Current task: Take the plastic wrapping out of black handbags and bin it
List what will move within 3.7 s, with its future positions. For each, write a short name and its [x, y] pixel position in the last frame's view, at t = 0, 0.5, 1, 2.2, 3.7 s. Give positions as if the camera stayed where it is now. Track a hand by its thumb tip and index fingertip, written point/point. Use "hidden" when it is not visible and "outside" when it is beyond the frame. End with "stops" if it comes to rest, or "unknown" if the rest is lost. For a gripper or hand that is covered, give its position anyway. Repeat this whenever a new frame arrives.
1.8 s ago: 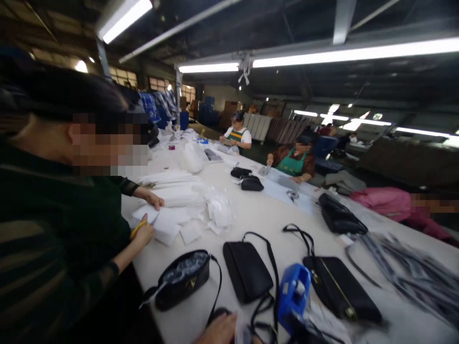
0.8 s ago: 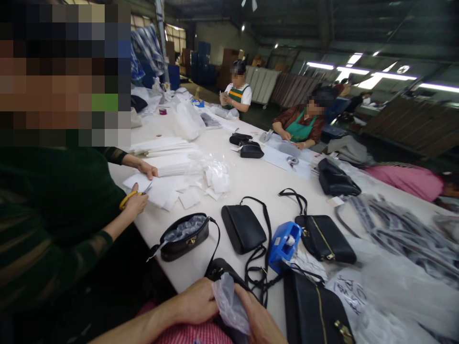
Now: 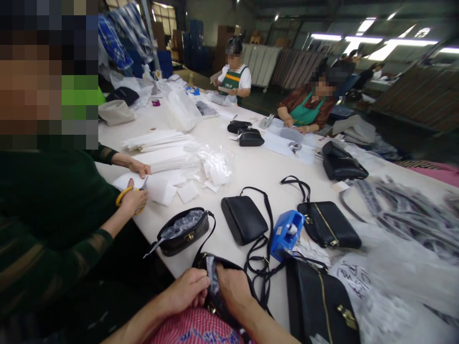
black handbag with gold clasp: [219, 285] [224, 291] [225, 286] [195, 252] [188, 243]
crumpled clear plastic stuffing: [213, 275] [229, 290] [231, 287] [196, 244] [189, 235]
left hand: [210, 281]/[204, 298] [218, 294]/[224, 290] [220, 283]/[221, 286] [191, 265]/[195, 273] [198, 221]/[198, 220]
right hand: [223, 280]/[217, 274] [247, 308]/[235, 302] [254, 308]/[237, 298] [213, 295]/[225, 269] [261, 221]/[261, 219]

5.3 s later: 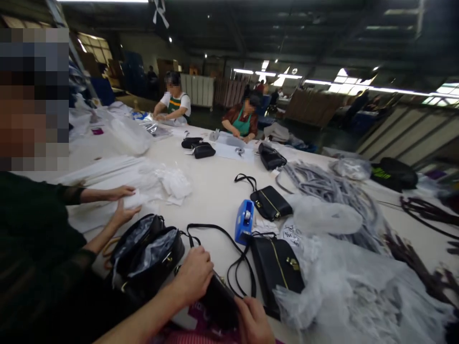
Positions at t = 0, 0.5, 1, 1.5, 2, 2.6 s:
black handbag with thin strap: [215, 298] [220, 297] [225, 290] [215, 287] [219, 291] [217, 292]
left hand: [213, 273]/[213, 277] [226, 282]/[225, 279] [236, 300]/[241, 297] [244, 307]/[236, 298] [234, 285]/[234, 289] [197, 247]/[197, 252]
right hand: [243, 315]/[233, 302] [241, 318]/[238, 301] [253, 319]/[248, 304] [239, 294]/[233, 291] [247, 319]/[241, 312] [246, 323]/[242, 323]

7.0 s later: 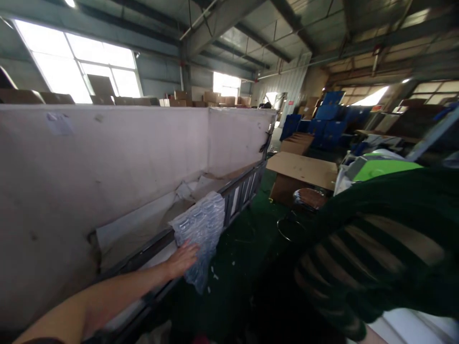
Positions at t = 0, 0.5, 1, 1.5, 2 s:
clear air-cushion plastic sheet: hidden [206, 215] [219, 198] [205, 190] [227, 229]

